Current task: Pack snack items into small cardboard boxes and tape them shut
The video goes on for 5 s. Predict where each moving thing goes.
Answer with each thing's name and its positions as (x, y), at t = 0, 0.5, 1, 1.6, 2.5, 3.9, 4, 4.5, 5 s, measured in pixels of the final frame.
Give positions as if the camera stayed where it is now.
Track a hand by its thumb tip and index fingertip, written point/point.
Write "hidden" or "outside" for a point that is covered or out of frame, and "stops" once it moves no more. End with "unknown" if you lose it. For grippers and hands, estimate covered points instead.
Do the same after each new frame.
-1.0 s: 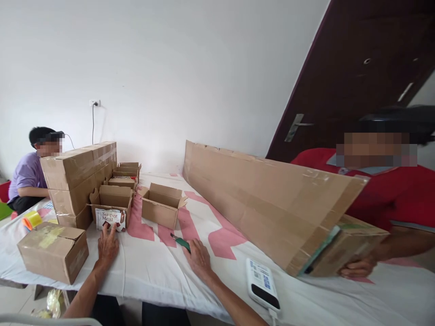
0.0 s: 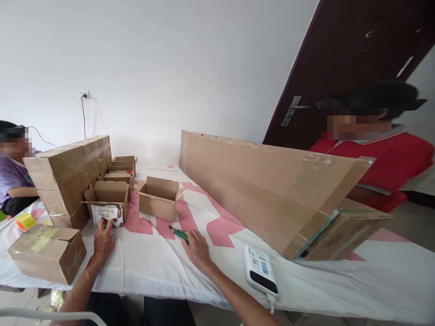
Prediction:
white snack pouch: (107, 214) (111, 207) (117, 198) (118, 193) (119, 190) hidden hidden hidden hidden
small open cardboard box: (159, 199) (159, 199) (159, 199) (159, 199) (159, 199) (112, 194) (112, 194) (113, 198) (113, 198)
small open cardboard box: (109, 197) (112, 191) (116, 184) (118, 181) (119, 177) stops
left hand: (109, 235)/(112, 220) (114, 225)/(117, 211) (119, 213)/(122, 202) (120, 205)/(123, 197) (123, 194)/(125, 190) (110, 199)/(113, 198) (109, 200)/(113, 197) (117, 209)/(122, 199) (117, 250)/(118, 240)

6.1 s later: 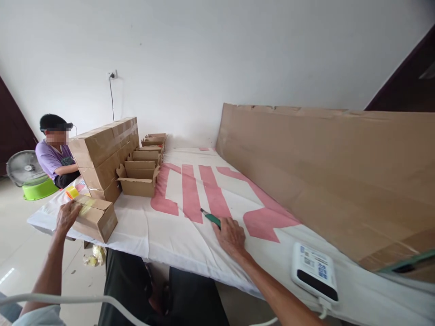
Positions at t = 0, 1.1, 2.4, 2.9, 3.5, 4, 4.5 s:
small cardboard box with yellowish tape: (92, 217) (148, 225) (155, 224) (154, 226) (151, 229) stops
green utility knife: (213, 219) (213, 219) (213, 215) (184, 207) (156, 213) (153, 215) (151, 214)
left hand: (80, 204)/(75, 202) (124, 217)/(124, 214) (134, 214)/(135, 211) (134, 221)/(135, 216) stops
right hand: (215, 223)/(218, 224) (218, 224)/(220, 227) (212, 217)/(214, 221) (187, 211)/(186, 215) (159, 215)/(155, 216) (157, 217)/(151, 217) (156, 215)/(153, 218)

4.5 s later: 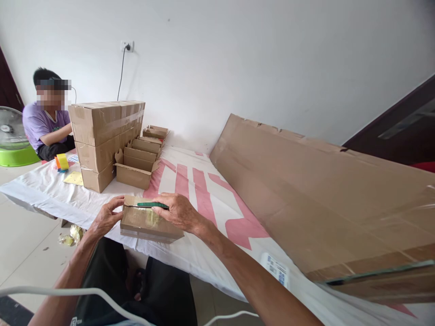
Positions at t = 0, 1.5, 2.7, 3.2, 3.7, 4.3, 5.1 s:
small cardboard box with yellowish tape: (150, 221) (155, 212) (159, 208) (156, 210) (156, 210) (155, 215) (154, 216)
green utility knife: (152, 205) (198, 220) (217, 230) stops
pink and white soft pack: hidden (152, 210) (152, 210) (152, 210) (152, 210) (152, 210) (144, 216)
left hand: (130, 211)/(131, 204) (127, 220)/(130, 187) (124, 194)/(123, 183) (128, 208)/(125, 196) (132, 218)/(129, 193) (134, 226)/(133, 209) (133, 230)/(132, 211)
right hand: (154, 206)/(150, 209) (198, 226)/(196, 225) (190, 205)/(186, 193) (183, 213)/(176, 210) (182, 210)/(180, 213) (162, 210)/(161, 211) (155, 224)/(151, 215)

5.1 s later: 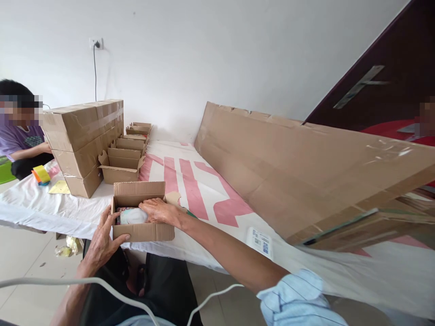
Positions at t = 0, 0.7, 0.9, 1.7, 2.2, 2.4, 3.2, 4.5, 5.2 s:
small cardboard box with yellowish tape: (142, 216) (143, 218) (142, 219) (143, 218) (144, 220) (152, 217) stops
pink and white soft pack: (134, 216) (134, 218) (134, 218) (138, 214) (149, 195) (147, 195) (147, 181) (147, 175) (144, 177)
left hand: (125, 232)/(121, 214) (124, 236)/(119, 216) (124, 236)/(118, 215) (124, 233)/(113, 207) (123, 215)/(114, 190) (132, 209)/(127, 174) (137, 180)/(136, 171) (135, 185)/(134, 170) (135, 187)/(133, 174)
right hand: (147, 222)/(143, 214) (145, 224)/(135, 213) (144, 225)/(136, 213) (147, 222)/(143, 211) (157, 201)/(153, 187) (155, 197)/(151, 184) (160, 177)/(151, 173) (161, 171)/(149, 171) (158, 171)/(146, 174)

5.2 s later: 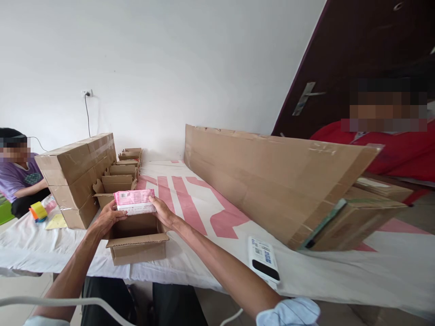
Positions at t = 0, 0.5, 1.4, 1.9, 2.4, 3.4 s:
small cardboard box with yellowish tape: (137, 237) (137, 237) (137, 237) (137, 237) (137, 232) (171, 190)
pink and white soft pack: (135, 202) (135, 201) (132, 193) (107, 185) (88, 186) (109, 215)
left hand: (129, 213)/(127, 200) (128, 211)/(126, 199) (114, 189)/(126, 188) (99, 195)/(100, 180) (86, 197)/(78, 182) (108, 226)/(100, 210)
right hand: (148, 195)/(139, 198) (149, 193)/(139, 196) (143, 195)/(140, 182) (134, 230)/(132, 202) (150, 253)/(151, 252) (174, 203)/(174, 204)

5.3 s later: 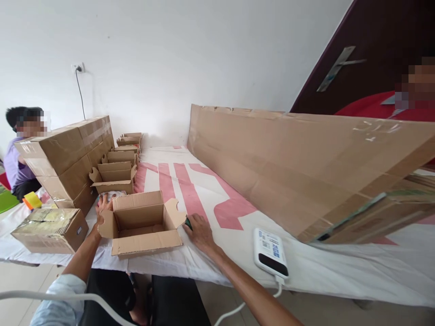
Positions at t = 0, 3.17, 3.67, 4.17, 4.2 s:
green utility knife: (188, 223) (182, 214) stops

